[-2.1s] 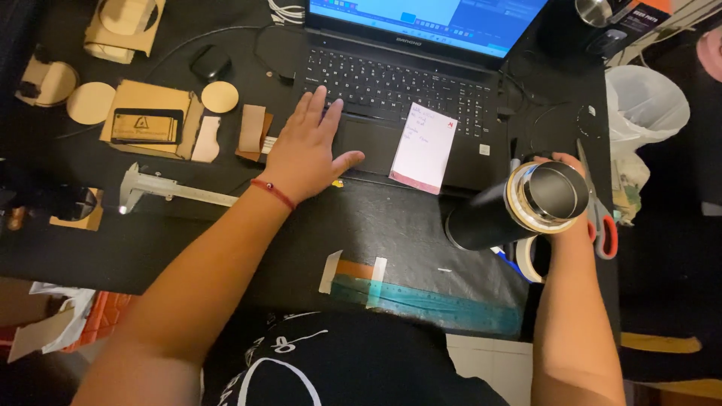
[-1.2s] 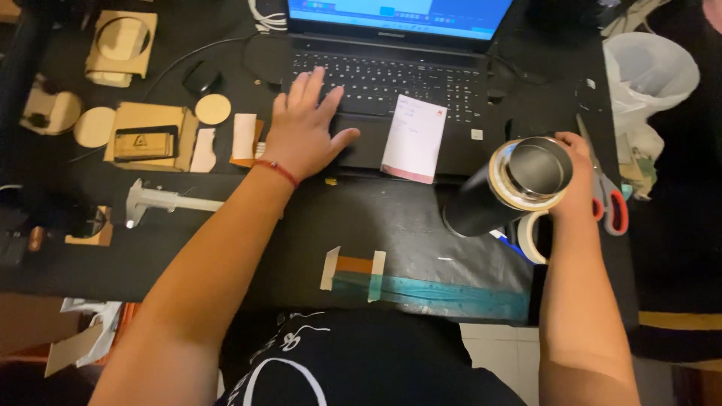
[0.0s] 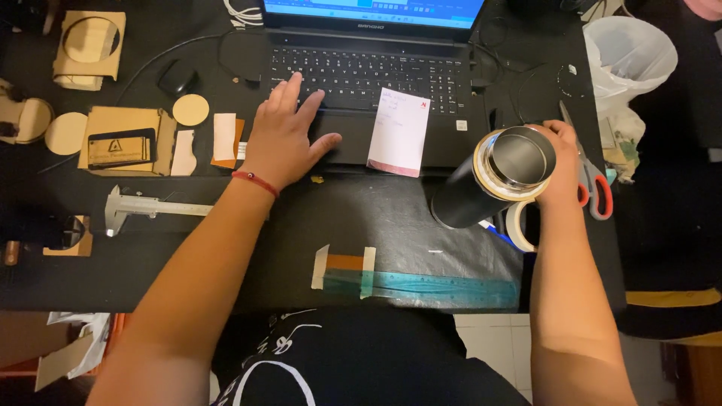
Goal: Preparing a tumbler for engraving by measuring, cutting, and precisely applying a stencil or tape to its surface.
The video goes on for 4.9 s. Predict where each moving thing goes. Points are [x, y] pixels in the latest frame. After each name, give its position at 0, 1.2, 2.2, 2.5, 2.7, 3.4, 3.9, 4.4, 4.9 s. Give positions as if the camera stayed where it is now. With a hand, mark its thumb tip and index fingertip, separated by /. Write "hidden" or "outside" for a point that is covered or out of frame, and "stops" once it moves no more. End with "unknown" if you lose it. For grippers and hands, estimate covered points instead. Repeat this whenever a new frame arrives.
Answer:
right hand: [524, 149]/[524, 131] [518, 151]/[527, 130] [532, 134]/[532, 128] [521, 149]/[526, 134] [522, 146]/[527, 131] stops

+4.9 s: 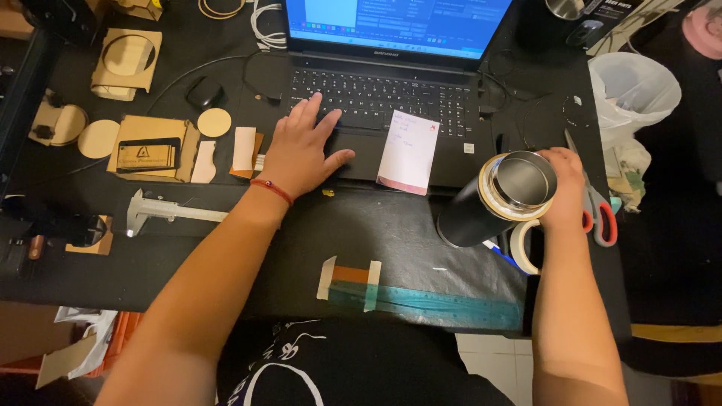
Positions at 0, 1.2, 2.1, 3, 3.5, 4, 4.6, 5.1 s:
orange stencil with taped ends: [350, 275] [350, 275] [350, 275] [350, 275] [350, 275] [352, 276] [368, 256] [481, 252]
left hand: [352, 153]/[337, 113] [353, 148]/[340, 108] [352, 231]/[344, 181] [311, 310]/[304, 262] [326, 291]/[312, 255] [328, 281]/[323, 277] [350, 259]/[342, 250] [461, 258]/[455, 257]
right hand: [531, 169]/[539, 159] [534, 174]/[536, 158] [537, 170]/[535, 159] [535, 173]/[535, 158] [560, 155]/[557, 152] [571, 261]/[561, 259] [423, 317]/[436, 272] [510, 288]/[506, 274]

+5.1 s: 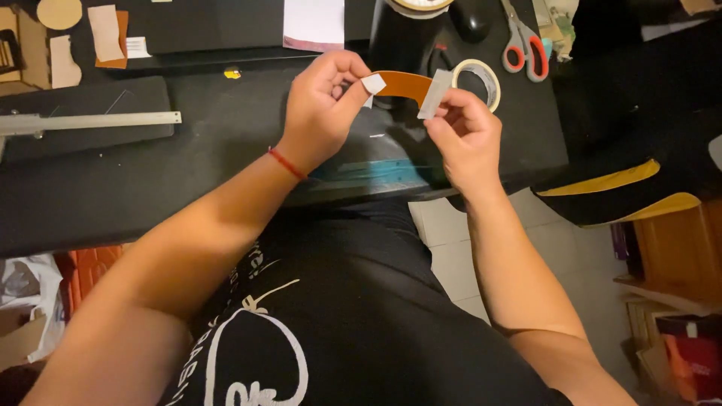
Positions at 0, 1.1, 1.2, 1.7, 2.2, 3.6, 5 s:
black steel tumbler: [408, 39] [411, 37] [411, 33] [397, 118] [358, 190] [355, 198] [354, 198]
orange stencil with taped ends: [403, 85] [414, 42] [415, 38] [399, 134] [358, 203] [348, 221] [346, 214]
left hand: [374, 79]/[368, 81] [388, 29]/[382, 9] [389, 24]/outside [368, 106]/[369, 74] [311, 182]/[331, 160] [322, 205]/[342, 167] [304, 190]/[335, 161]
right hand: [437, 113]/[432, 102] [444, 37]/[444, 48] [444, 33]/[451, 39] [420, 106]/[433, 61] [388, 210]/[398, 160] [355, 217]/[384, 134] [378, 201]/[354, 165]

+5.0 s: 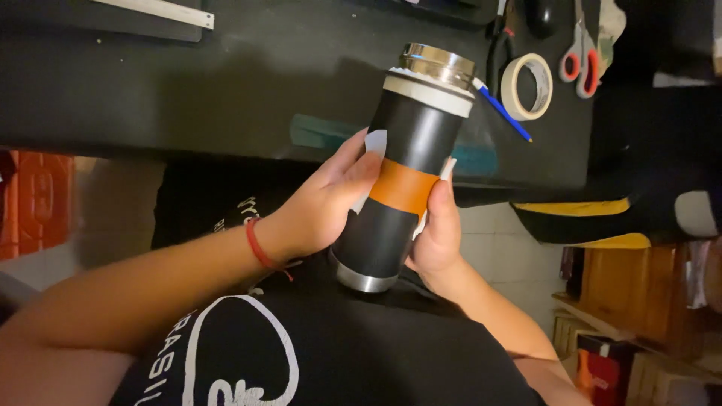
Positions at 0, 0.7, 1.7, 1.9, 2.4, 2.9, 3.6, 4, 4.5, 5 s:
black steel tumbler: [404, 171] [407, 180] [406, 174] [404, 170] [407, 181] [401, 161] [390, 163] [384, 159] [388, 167] [388, 167]
orange stencil with taped ends: [402, 188] [402, 207] [398, 205] [397, 201] [399, 219] [387, 190] [373, 188] [367, 184] [371, 190] [371, 193]
left hand: [384, 152]/[407, 126] [373, 180]/[391, 128] [368, 189]/[334, 160] [373, 183]/[362, 186] [357, 204]/[376, 137] [407, 213]/[358, 87] [395, 237]/[355, 94] [389, 232]/[354, 99] [388, 242]/[358, 107] [388, 241]/[357, 107]
right hand: [443, 183]/[421, 136] [447, 198]/[427, 143] [442, 196]/[418, 150] [438, 195]/[417, 146] [444, 204]/[414, 158] [430, 187]/[432, 128] [455, 183]/[445, 154] [405, 214]/[415, 180] [420, 175]/[420, 185] [421, 187]/[411, 192]

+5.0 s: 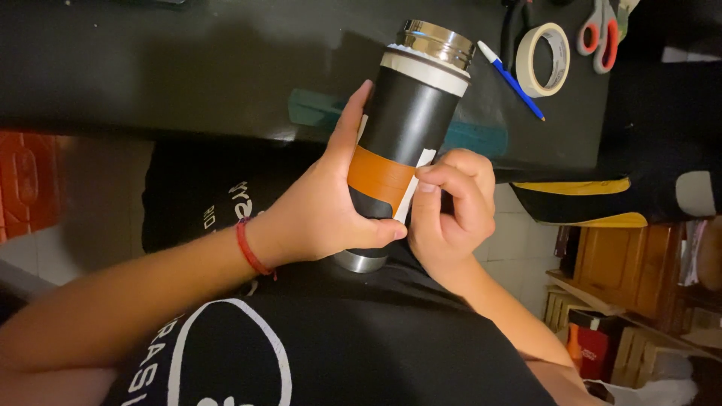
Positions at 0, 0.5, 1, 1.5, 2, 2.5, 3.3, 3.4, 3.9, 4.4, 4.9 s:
black steel tumbler: [399, 149] [392, 140] [397, 145] [407, 152] [407, 153] [401, 144] [424, 153] [427, 161] [435, 166] [430, 165] [419, 163]
orange stencil with taped ends: [380, 177] [375, 162] [378, 169] [384, 175] [383, 173] [381, 167] [416, 189] [419, 197] [424, 216] [414, 218] [403, 211]
left hand: [399, 229]/[365, 81] [389, 180]/[363, 74] [391, 187]/[367, 81] [396, 195]/[381, 89] [393, 194]/[385, 90] [396, 190]/[376, 80] [390, 181]/[397, 163] [390, 187]/[400, 166] [379, 191]/[391, 193] [384, 168]/[374, 187] [377, 190]/[371, 186]
right hand: [434, 170]/[423, 176] [406, 203]/[396, 218] [422, 213]/[399, 223] [422, 222]/[406, 223] [420, 213]/[413, 210] [429, 200]/[418, 192] [452, 182]/[404, 136] [453, 185]/[400, 142] [461, 208]/[418, 153] [450, 216]/[416, 156] [437, 210]/[416, 156]

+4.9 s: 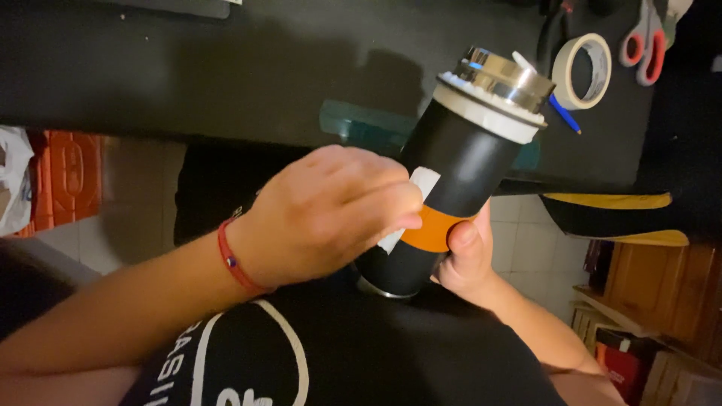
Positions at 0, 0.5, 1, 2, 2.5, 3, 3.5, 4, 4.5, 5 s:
black steel tumbler: [449, 180] [445, 181] [451, 170] [441, 162] [413, 174] [394, 185] [403, 184] [412, 194] stops
orange stencil with taped ends: [431, 230] [425, 235] [438, 219] [426, 211] [396, 221] [374, 242] [381, 232] [391, 235] [394, 247] [391, 240]
left hand: [407, 211]/[401, 205] [400, 214]/[413, 197] [393, 211]/[411, 161] [405, 227]/[374, 206] [363, 178]/[370, 75] [340, 143]/[345, 55] [371, 86]/[374, 63] [385, 99]/[396, 93] [380, 123]/[388, 112] [383, 118]/[394, 108]
right hand: [466, 230]/[445, 173] [462, 234]/[437, 170] [474, 211]/[434, 164] [462, 206]/[433, 153] [434, 228]/[438, 115] [445, 241]/[426, 107] [511, 127]/[507, 84] [516, 126]/[505, 118] [513, 131]/[499, 128] [496, 153]/[488, 122]

